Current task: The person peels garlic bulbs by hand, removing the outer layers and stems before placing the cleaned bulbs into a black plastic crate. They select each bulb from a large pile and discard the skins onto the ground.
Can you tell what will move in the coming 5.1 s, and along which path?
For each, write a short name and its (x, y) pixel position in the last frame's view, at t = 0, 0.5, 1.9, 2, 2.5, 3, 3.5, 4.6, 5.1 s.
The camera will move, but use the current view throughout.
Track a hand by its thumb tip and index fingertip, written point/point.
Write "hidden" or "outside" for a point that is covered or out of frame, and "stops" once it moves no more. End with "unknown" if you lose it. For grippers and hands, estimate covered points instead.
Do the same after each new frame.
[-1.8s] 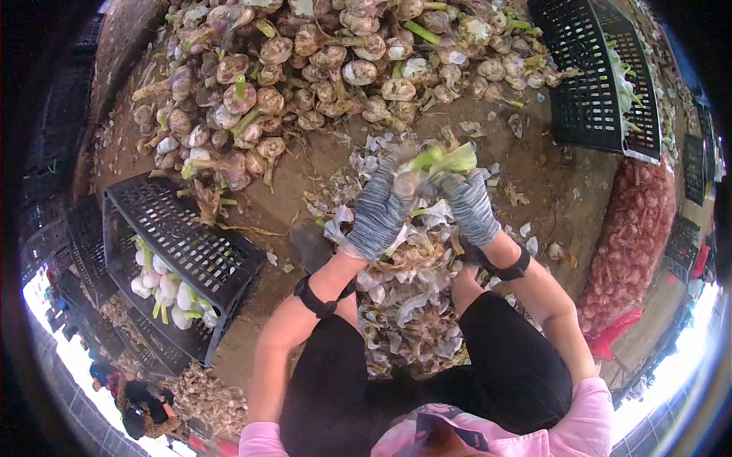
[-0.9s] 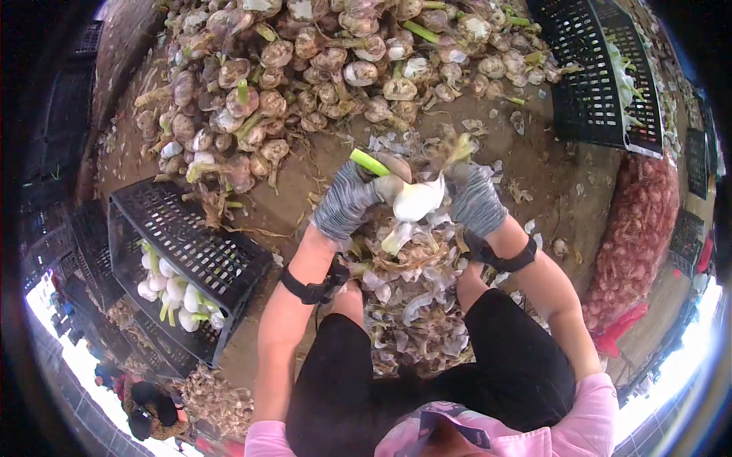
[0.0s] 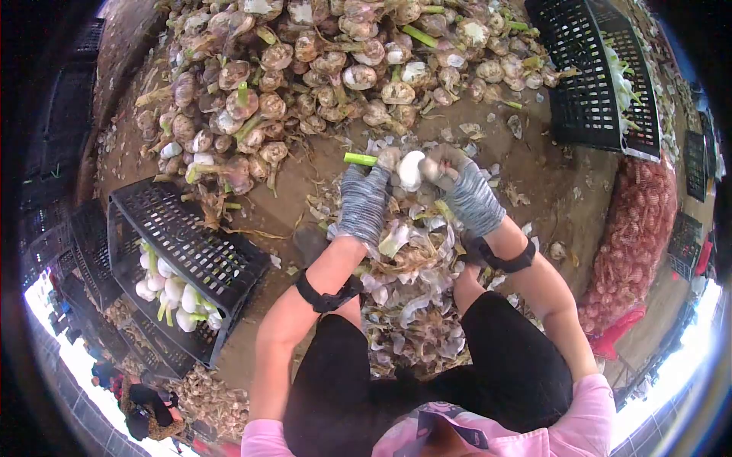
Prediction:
garlic bulb with green stem: (411, 170) (412, 173) (641, 104) (646, 96) hidden hidden hidden hidden hidden
large garlic bulb with green stem: (397, 93) (397, 93) (397, 93) (397, 93) (403, 128) (414, 159) (394, 165) (387, 170) (319, 179)
left hand: (390, 154)/(391, 153) (392, 155)/(394, 156) (393, 140)/(377, 125) (400, 124)/(379, 93) (422, 145)/(400, 119) (416, 181)/(404, 140) (372, 152)/(404, 156) (383, 171)/(392, 156) (324, 190)/(325, 169)
right hand: (426, 167)/(425, 163) (428, 168)/(423, 167) (646, 142)/(613, 96) (600, 112)/(572, 87) (445, 127)/(442, 126) (428, 148)/(426, 144) (433, 182)/(430, 168) (429, 196)/(418, 174) (423, 170)/(422, 148)

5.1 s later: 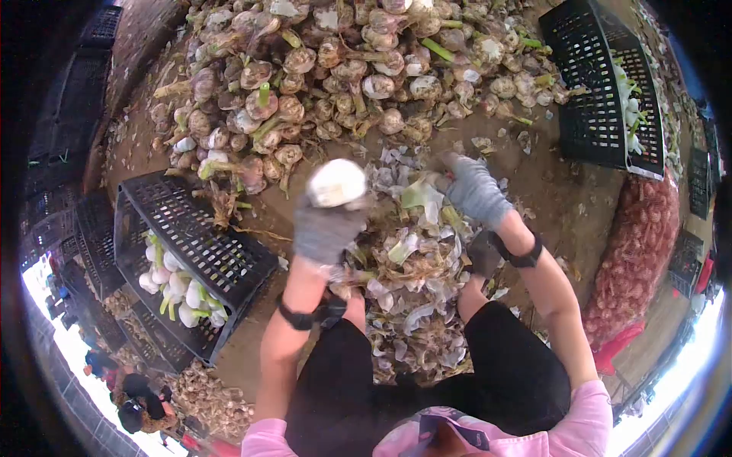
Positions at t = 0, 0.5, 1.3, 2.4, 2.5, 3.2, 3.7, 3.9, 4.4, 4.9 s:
brownish garlic bulb: (391, 121) (391, 121) (411, 180) (411, 192) (412, 194) (392, 174) (170, 309) (180, 300) hidden hidden
brown garlic bulb with dry stem: (419, 128) (419, 128) (419, 128) (419, 128) (419, 128) (419, 128) (419, 128) (419, 128) (401, 167) (404, 177)
left hand: (342, 195)/(344, 175) (216, 266)/(214, 216) (425, 207)/(409, 158) (409, 186)/(406, 173) (406, 187)/(405, 177) (364, 173)/(381, 163) (188, 302)/(179, 242) (298, 209)/(320, 173) (411, 189)/(392, 146) (414, 198)/(397, 152)
right hand: (437, 181)/(437, 160) (429, 137)/(421, 123) (429, 171)/(426, 164) (436, 194)/(433, 173) (438, 193)/(434, 177) (460, 239)/(445, 221) (438, 159)/(439, 143) (430, 110)/(433, 117) (416, 162)/(423, 162) (425, 161)/(423, 167)

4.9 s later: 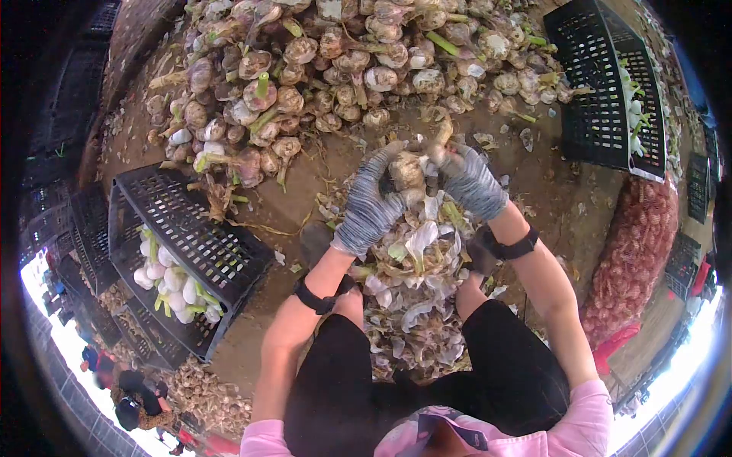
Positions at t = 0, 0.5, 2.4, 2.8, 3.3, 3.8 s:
brown garlic bulb with dry stem: (407, 171) (389, 172) (388, 170) (370, 173) (207, 222) hidden
left hand: (417, 193)/(400, 146) (368, 162)/(381, 148) (361, 165)/(369, 164) (340, 171)/(357, 167) (204, 238)/(212, 202) (352, 177)/(344, 153)
right hand: (429, 156)/(426, 162) (421, 182)/(416, 171) (472, 222)/(459, 200) (436, 231)/(425, 199) (424, 160)/(417, 149) (423, 114)/(431, 100)

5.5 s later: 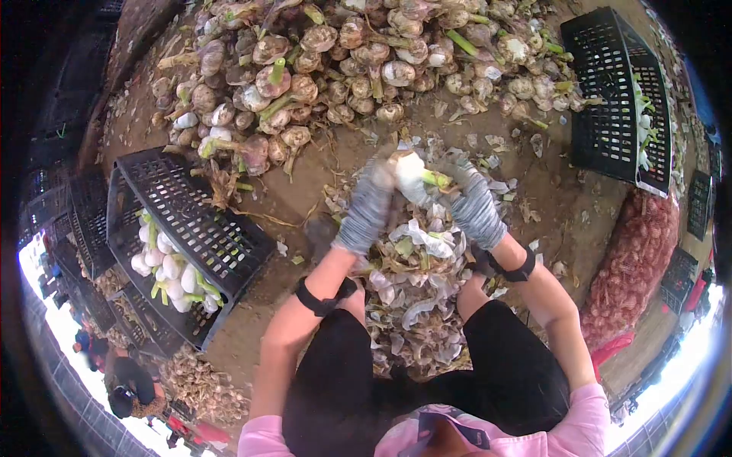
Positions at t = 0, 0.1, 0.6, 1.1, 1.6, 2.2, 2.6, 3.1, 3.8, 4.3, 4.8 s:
white and brown garlic bulb: (408, 173) (401, 177) (409, 188) (422, 203) (425, 213) (427, 200) (406, 175) hidden hidden hidden hidden
large garlic bulb with long green stem: (487, 66) (487, 66) (487, 66) (487, 66) (487, 66) (487, 66) (487, 66) (487, 66) (498, 77) (424, 178) (424, 178)
left hand: (378, 156)/(415, 159) (397, 174)/(399, 155) (409, 188)/(393, 165) (407, 196)/(412, 182) (418, 198)/(416, 176) (405, 183)/(415, 171) (383, 174)/(395, 166) (178, 282)/(184, 202) (418, 196)/(416, 163) (441, 206)/(421, 151) (433, 205)/(428, 158)
right hand: (435, 192)/(430, 173) (432, 192)/(429, 172) (441, 200)/(431, 189) (465, 194)/(458, 176) (438, 197)/(442, 182) (452, 208)/(444, 191) (473, 218)/(462, 199) (492, 94)/(497, 77) (489, 87)/(495, 76) (449, 167)/(442, 154) (463, 198)/(452, 171)

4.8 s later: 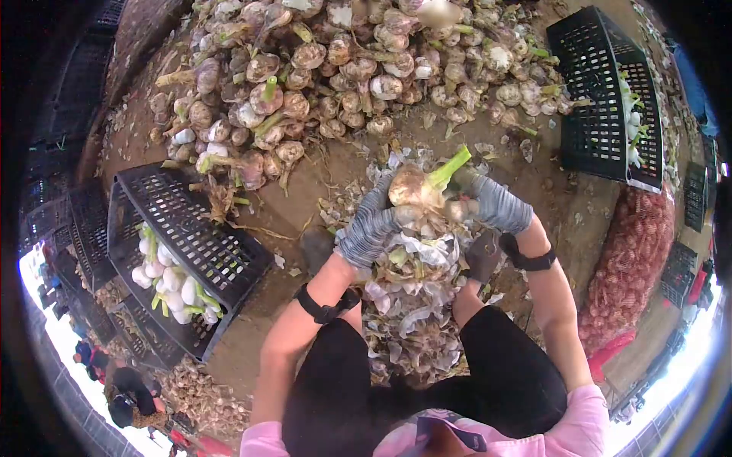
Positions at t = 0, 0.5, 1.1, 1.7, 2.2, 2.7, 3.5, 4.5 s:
large garlic bulb with long green stem: (412, 189) (413, 189) (407, 203) (412, 194) (404, 190) (413, 189) (394, 164) hidden
left hand: (419, 214)/(415, 169) (426, 215)/(409, 162) (411, 198)/(427, 201) (393, 179)/(406, 166) (379, 168)/(421, 183) (408, 182)/(403, 164) (349, 157)/(361, 151) (183, 269)/(170, 265)
right hand: (450, 206)/(440, 181) (436, 182)/(431, 171) (447, 210)/(440, 192) (440, 195)/(437, 183) (445, 189)/(440, 184) (443, 198)/(436, 189) (511, 207)/(492, 205) (457, 124)/(455, 113)

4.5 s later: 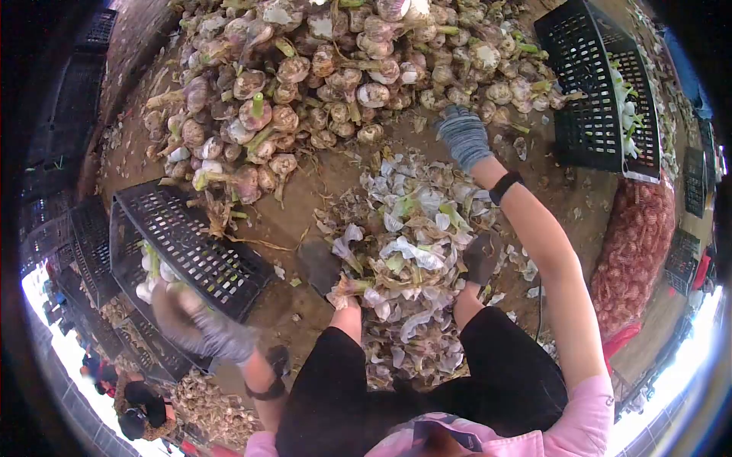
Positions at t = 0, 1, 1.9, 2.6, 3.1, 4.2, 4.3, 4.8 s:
small pinkish garlic bulb: (453, 113) (399, 185) (408, 196) (407, 190) (403, 199) (395, 207) (394, 199) (402, 202)
left hand: (182, 288)/(170, 284) (413, 202)/(394, 164) (419, 213)/(412, 176) (413, 206)/(403, 169) (391, 186)/(417, 186) (401, 200)/(392, 177) (404, 201)/(390, 174) (401, 206)/(401, 188)
right hand: (448, 127)/(445, 115) (450, 178)/(445, 174) (431, 188)/(433, 182) (429, 185)/(427, 175) (427, 204)/(423, 186) (422, 213)/(418, 203) (425, 208)/(421, 197) (432, 214)/(427, 193)

